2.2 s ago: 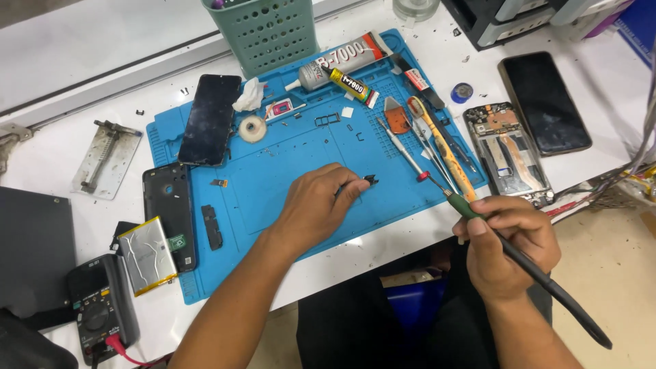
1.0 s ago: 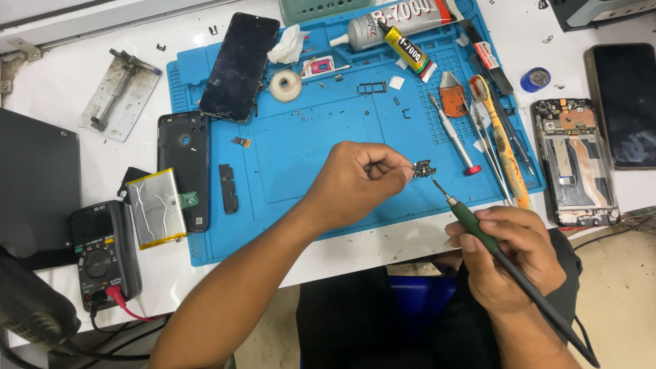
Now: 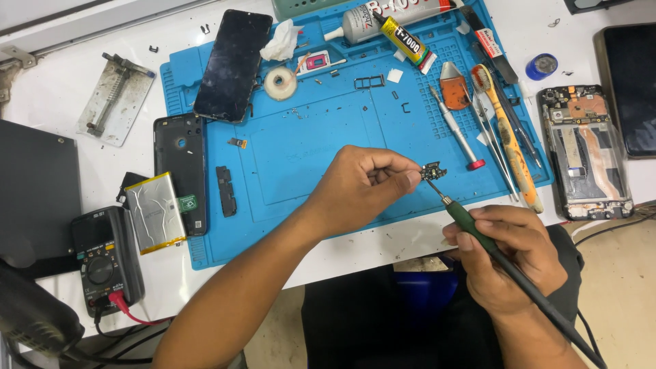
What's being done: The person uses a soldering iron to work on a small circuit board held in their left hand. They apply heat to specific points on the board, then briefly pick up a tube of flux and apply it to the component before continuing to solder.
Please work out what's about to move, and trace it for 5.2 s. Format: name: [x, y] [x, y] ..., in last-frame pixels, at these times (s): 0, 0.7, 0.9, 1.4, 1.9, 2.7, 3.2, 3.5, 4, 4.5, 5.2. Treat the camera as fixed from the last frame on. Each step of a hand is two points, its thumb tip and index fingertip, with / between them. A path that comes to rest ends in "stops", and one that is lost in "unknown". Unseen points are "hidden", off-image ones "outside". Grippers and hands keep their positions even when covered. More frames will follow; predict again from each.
green and black soldering iron: [512, 272] [515, 271] [514, 270] [514, 271] [516, 270] [518, 272] [545, 269] [543, 267] [542, 264] [558, 261] outside
small circuit board: [432, 171] [435, 169] [435, 169] [437, 171] [436, 174] [437, 175] [422, 175] [427, 179] [423, 180] [424, 185] [447, 206]
left hand: [419, 174]/[424, 182] [419, 176]/[423, 174] [418, 173]/[423, 175] [418, 172]/[421, 177] [417, 169]/[420, 178] [418, 168]/[420, 181] [410, 172]/[408, 178] [417, 180]/[399, 199] [419, 185]/[405, 196] [411, 177]/[408, 179] [321, 56]/[321, 44]
right hand: [464, 231]/[483, 226] [465, 230]/[487, 224] [465, 229]/[485, 224] [465, 234]/[486, 227] [467, 233]/[487, 227] [468, 233]/[488, 229] [495, 226]/[510, 222] [498, 226]/[514, 218] [497, 224]/[515, 213] [512, 220]/[530, 209] [600, 218]/outside

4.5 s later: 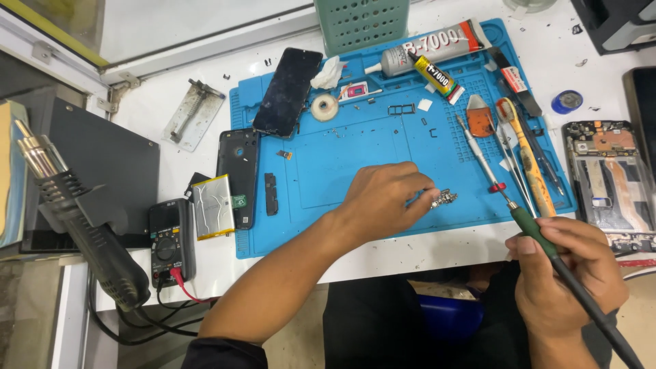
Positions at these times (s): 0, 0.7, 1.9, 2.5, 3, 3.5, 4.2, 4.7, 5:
green and black soldering iron: [570, 279] outside outside [646, 36] [604, 71] outside [649, 261] [615, 259] [581, 255]
thin piece of solder wire: hidden hidden hidden outside outside outside [516, 185] [440, 195] hidden
left hand: [434, 192]/[431, 194] [362, 87]/[362, 79] outside outside outside [328, 33]/[340, 22] [490, 180]/[490, 174] [433, 178]/[433, 169] [477, 194]/[483, 187]
right hand: [526, 237]/[545, 229] [599, 233]/outside outside outside outside [618, 59]/[614, 53] [537, 197]/[538, 190] [519, 212]/[517, 203] [492, 208]/[492, 204]

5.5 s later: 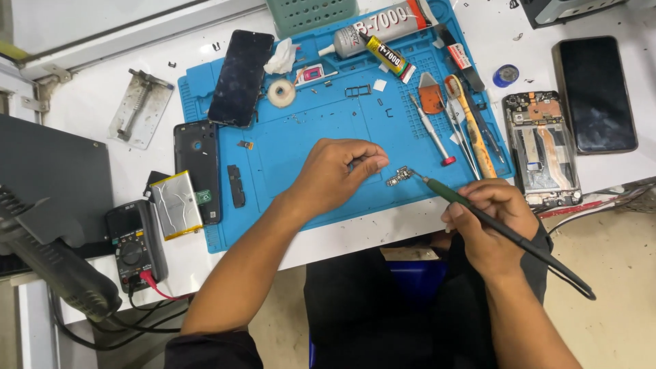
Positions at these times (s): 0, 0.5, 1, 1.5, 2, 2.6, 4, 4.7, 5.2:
green and black soldering iron: [500, 229] [494, 237] [493, 238] [488, 236] stops
right hand: [456, 202]/[472, 199] [453, 206]/[465, 214] [446, 207]/[461, 214] [443, 208]/[457, 214] [442, 208]/[455, 213] [440, 207]/[451, 213] stops

